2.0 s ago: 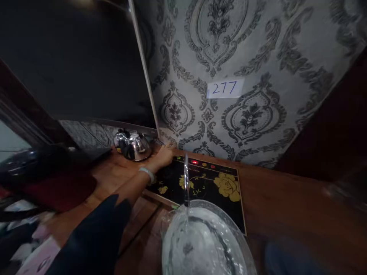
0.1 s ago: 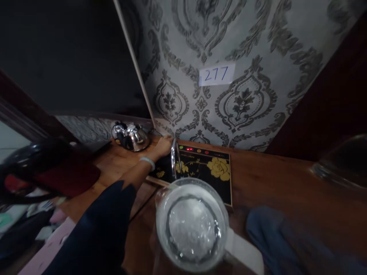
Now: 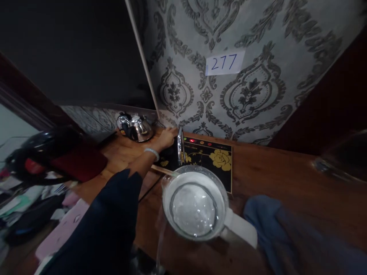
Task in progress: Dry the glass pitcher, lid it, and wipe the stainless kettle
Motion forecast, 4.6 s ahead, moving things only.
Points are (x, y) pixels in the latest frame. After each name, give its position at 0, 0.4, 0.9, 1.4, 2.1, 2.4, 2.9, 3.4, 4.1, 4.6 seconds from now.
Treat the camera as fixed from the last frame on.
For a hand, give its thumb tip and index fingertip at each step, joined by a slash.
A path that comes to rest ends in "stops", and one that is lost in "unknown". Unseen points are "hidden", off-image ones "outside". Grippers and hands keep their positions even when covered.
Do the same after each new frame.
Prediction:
blue cloth: (275, 229) (275, 229) (279, 221) (281, 227) (204, 271) (149, 224) (171, 204) (182, 204) (155, 190) (162, 188)
left hand: (173, 138)/(180, 135) (159, 153)/(166, 142) unknown

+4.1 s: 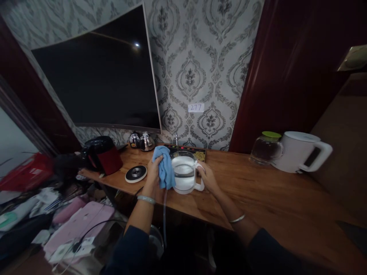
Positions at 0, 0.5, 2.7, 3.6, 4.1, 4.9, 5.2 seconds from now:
blue cloth: (164, 167) (167, 168) (204, 173) (202, 166) (200, 162) (219, 209) (179, 207)
left hand: (164, 157)/(162, 156) (167, 158)/(167, 158) (196, 182)/(196, 178) (196, 185)/(201, 185) (197, 184)/(202, 187) (200, 201)/(190, 185) (180, 192)/(176, 182)

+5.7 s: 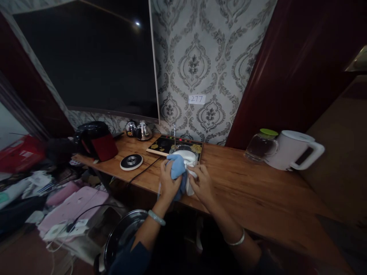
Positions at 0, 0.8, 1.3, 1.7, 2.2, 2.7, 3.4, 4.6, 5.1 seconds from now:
blue cloth: (177, 171) (162, 158) (168, 151) (168, 152) (169, 171) (181, 184) (203, 234) (205, 181) (199, 170)
left hand: (179, 172)/(177, 161) (169, 146)/(168, 145) (176, 139)/(177, 140) (175, 142)/(174, 142) (166, 158)/(166, 159) (182, 181)/(179, 173) (207, 214)/(208, 202) (182, 176)/(188, 183) (169, 169)/(176, 179)
right hand: (190, 175)/(185, 168) (190, 175)/(185, 168) (190, 175)/(185, 167) (190, 175)/(185, 168) (190, 174)/(186, 168) (190, 174)/(187, 167) (200, 216)/(204, 196) (205, 169)/(206, 165) (200, 154)/(195, 156)

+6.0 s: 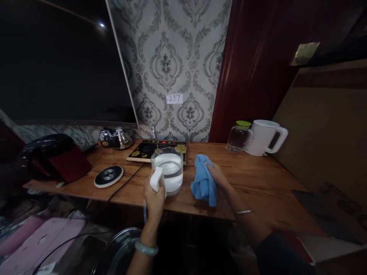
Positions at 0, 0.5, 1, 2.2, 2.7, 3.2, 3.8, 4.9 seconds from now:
blue cloth: (204, 180) (185, 160) (191, 184) hidden hidden (192, 181) (184, 183) (145, 209)
left hand: (162, 183)/(156, 173) (154, 183)/(154, 180) (153, 181)/(153, 176) (153, 183)/(153, 177) (152, 180)/(153, 176) (152, 179)/(152, 173) (162, 179)/(160, 177) (138, 198)/(132, 193)
right hand: (202, 162)/(200, 164) (184, 145)/(179, 152) (187, 161)/(183, 163) unknown

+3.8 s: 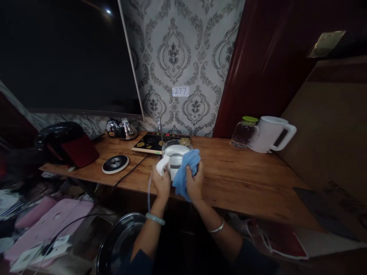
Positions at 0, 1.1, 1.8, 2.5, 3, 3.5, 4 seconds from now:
glass pitcher with white handle: (175, 161) (177, 161) (182, 164) (192, 167) (193, 164) (192, 165) (193, 167)
blue cloth: (186, 173) (150, 193) (167, 181) (174, 179) (188, 185) (180, 190) (174, 175)
left hand: (166, 169)/(164, 167) (143, 183)/(137, 179) (162, 167)/(163, 165) (171, 164)/(171, 162) (193, 180)/(191, 172) (174, 174)/(172, 169) (172, 160)/(176, 160)
right hand: (189, 167)/(192, 159) (172, 180)/(171, 171) (183, 173)/(185, 180) (208, 163)/(212, 172) stops

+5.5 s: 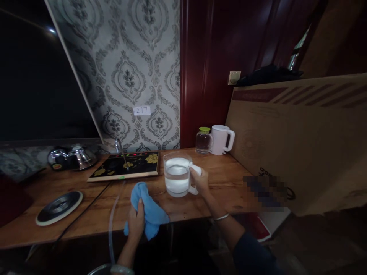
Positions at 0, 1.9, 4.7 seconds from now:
blue cloth: (147, 210) (128, 199) (128, 199)
round white-rimmed pitcher lid: (60, 208) (62, 210) (155, 156)
left hand: (142, 199)/(145, 203) (71, 208)/(68, 205) (153, 152)/(158, 152)

